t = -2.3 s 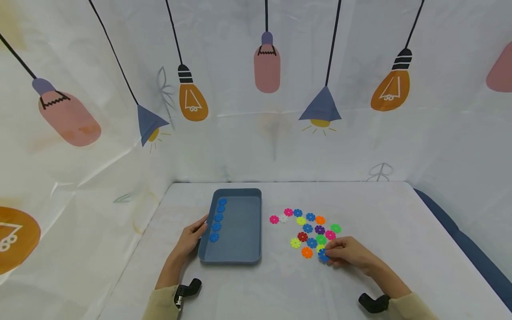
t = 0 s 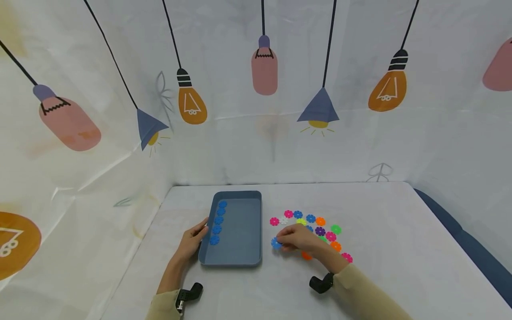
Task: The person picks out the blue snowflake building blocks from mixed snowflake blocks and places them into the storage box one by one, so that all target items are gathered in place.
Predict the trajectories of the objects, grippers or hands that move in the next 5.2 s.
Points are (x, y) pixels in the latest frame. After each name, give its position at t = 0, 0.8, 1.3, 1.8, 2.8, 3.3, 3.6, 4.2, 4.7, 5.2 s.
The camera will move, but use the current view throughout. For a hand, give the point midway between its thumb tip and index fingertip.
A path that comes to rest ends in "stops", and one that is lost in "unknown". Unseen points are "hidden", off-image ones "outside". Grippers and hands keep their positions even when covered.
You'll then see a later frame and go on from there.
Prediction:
blue snowflake block: (276, 243) (265, 233) (257, 224) (247, 220) (236, 212) (233, 208) (233, 205) stops
right hand: (277, 242) (265, 233) (257, 223) (247, 218) (237, 211) (235, 206) (235, 203) stops

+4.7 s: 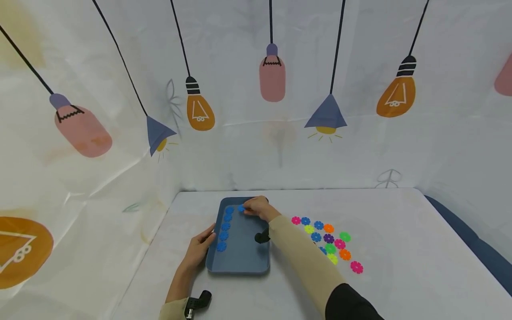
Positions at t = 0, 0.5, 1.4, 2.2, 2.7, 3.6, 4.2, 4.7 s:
right hand: (243, 207) (243, 206) (242, 209) (242, 209) (239, 205) (271, 211) (310, 246) (323, 252)

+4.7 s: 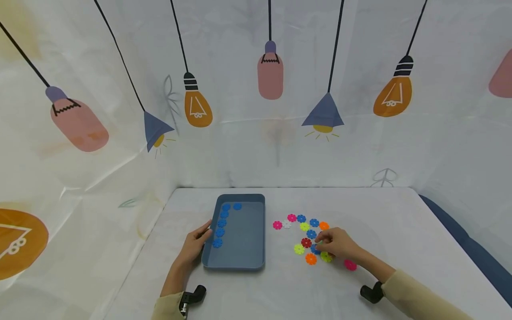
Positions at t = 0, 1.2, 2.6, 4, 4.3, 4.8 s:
blue snowflake block: (315, 249) (316, 249) (305, 245) (250, 227) (243, 222) (236, 217)
right hand: (318, 249) (318, 254) (306, 244) (251, 224) (244, 220) (237, 215)

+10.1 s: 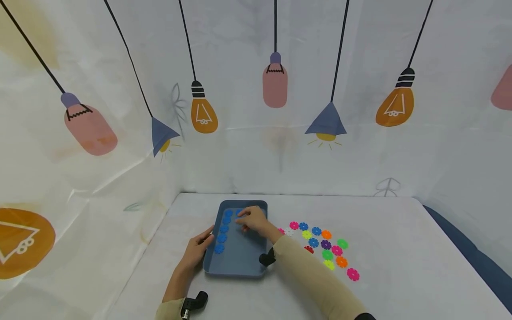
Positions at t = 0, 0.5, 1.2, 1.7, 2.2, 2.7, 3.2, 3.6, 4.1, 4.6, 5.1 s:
blue snowflake block: (314, 243) (314, 243) (314, 243) (314, 243) (314, 243) (313, 242) (314, 241) (313, 240) (309, 240) (300, 234) (288, 234)
right hand: (236, 221) (247, 219) (287, 224) (309, 233) (318, 241) (316, 245) (315, 246) (315, 245) (312, 240) (301, 233) (290, 233)

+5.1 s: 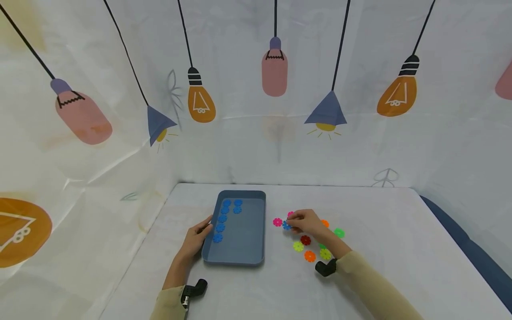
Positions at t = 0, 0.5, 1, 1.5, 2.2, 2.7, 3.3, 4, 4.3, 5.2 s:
blue snowflake block: (286, 225) (279, 226) (269, 225) (260, 224) (248, 225) (244, 221) (236, 219) stops
right hand: (289, 224) (279, 225) (270, 224) (260, 222) (248, 223) (244, 218) (236, 217) stops

